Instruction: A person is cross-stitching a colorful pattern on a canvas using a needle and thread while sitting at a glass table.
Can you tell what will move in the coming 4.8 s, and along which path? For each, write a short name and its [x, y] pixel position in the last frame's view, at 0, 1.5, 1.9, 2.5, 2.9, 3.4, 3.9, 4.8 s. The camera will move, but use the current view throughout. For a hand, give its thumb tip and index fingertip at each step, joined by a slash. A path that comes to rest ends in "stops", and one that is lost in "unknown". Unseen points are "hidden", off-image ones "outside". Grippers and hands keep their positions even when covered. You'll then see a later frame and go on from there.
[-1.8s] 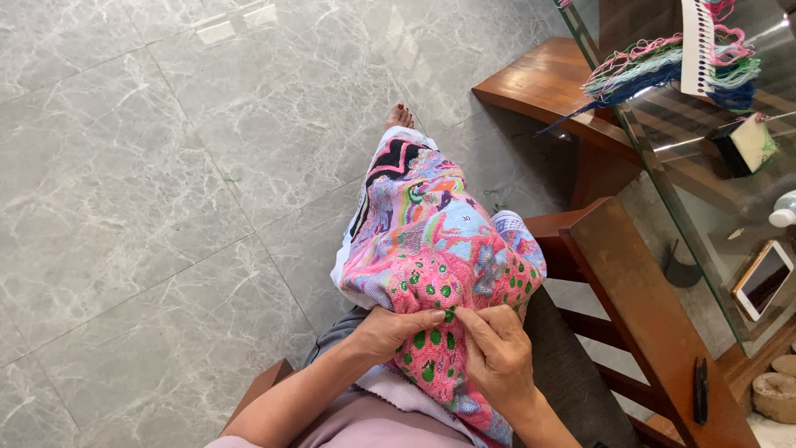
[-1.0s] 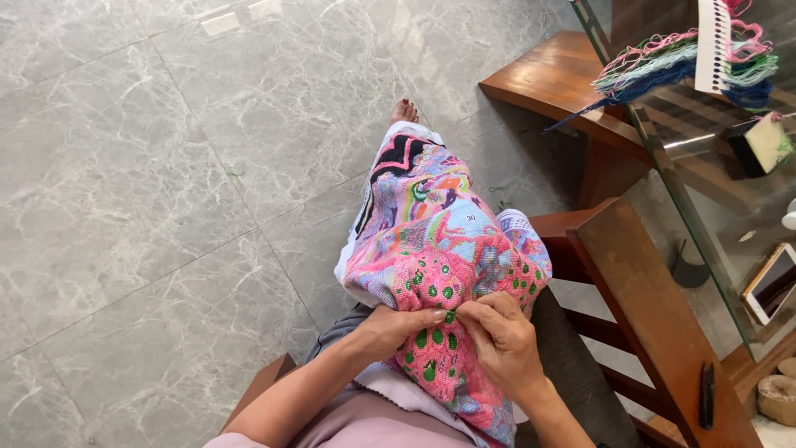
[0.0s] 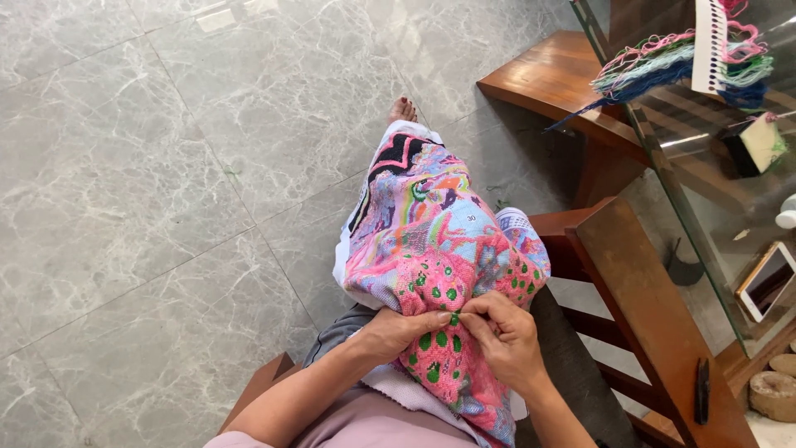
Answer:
needle with green thread: [458, 312] hidden [525, 332] [458, 313] stops

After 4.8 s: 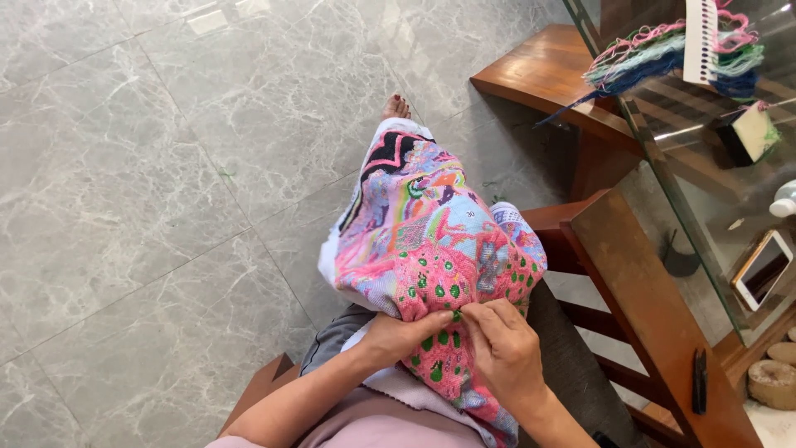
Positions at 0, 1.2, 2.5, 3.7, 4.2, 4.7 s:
needle with green thread: [459, 311] [453, 308] [457, 312] hidden [458, 288] [455, 308]

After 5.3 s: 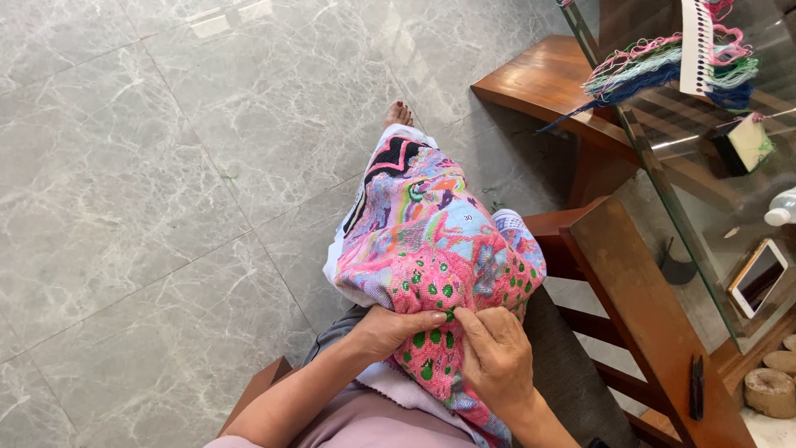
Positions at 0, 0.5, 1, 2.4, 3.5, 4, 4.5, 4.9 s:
needle with green thread: [453, 311] [454, 314] [454, 309] [453, 314] hidden hidden [612, 375] [455, 319]
left hand: [444, 318]/[446, 295] [448, 320]/[449, 302] [442, 313]/[439, 298] [445, 318]/[450, 300] [451, 335]/[449, 309] [453, 338]/[453, 306] [452, 330]/[449, 299] [449, 328]/[450, 306]

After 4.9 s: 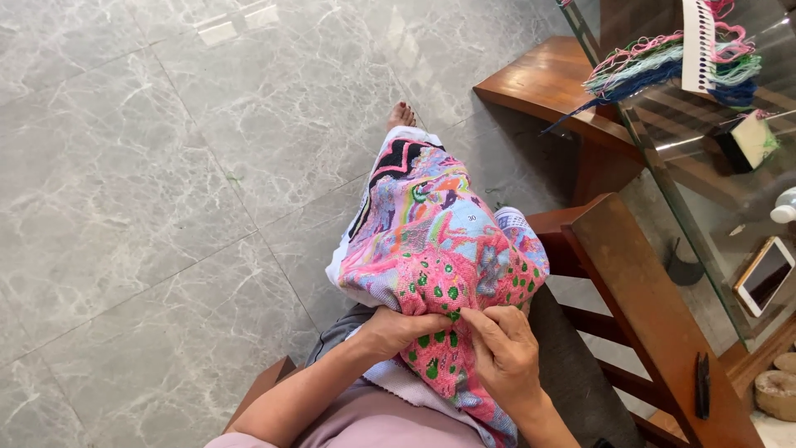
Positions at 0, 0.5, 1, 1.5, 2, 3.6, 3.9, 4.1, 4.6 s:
needle with green thread: [459, 312] [458, 313] [462, 311] [457, 303] [467, 303] hidden [619, 376] [500, 312] [471, 301]
left hand: [453, 321]/[454, 301] [453, 322]/[453, 301] [449, 314]/[450, 297] [446, 309]/[448, 292] [447, 309]/[448, 298] [439, 313]/[439, 281] [446, 318]/[451, 283] [443, 320]/[450, 293] [442, 309]/[446, 292]
right hand: [474, 323]/[465, 307] [477, 321]/[464, 308] [475, 318]/[467, 307] [468, 306]/[458, 300] [471, 303]/[469, 307] unknown

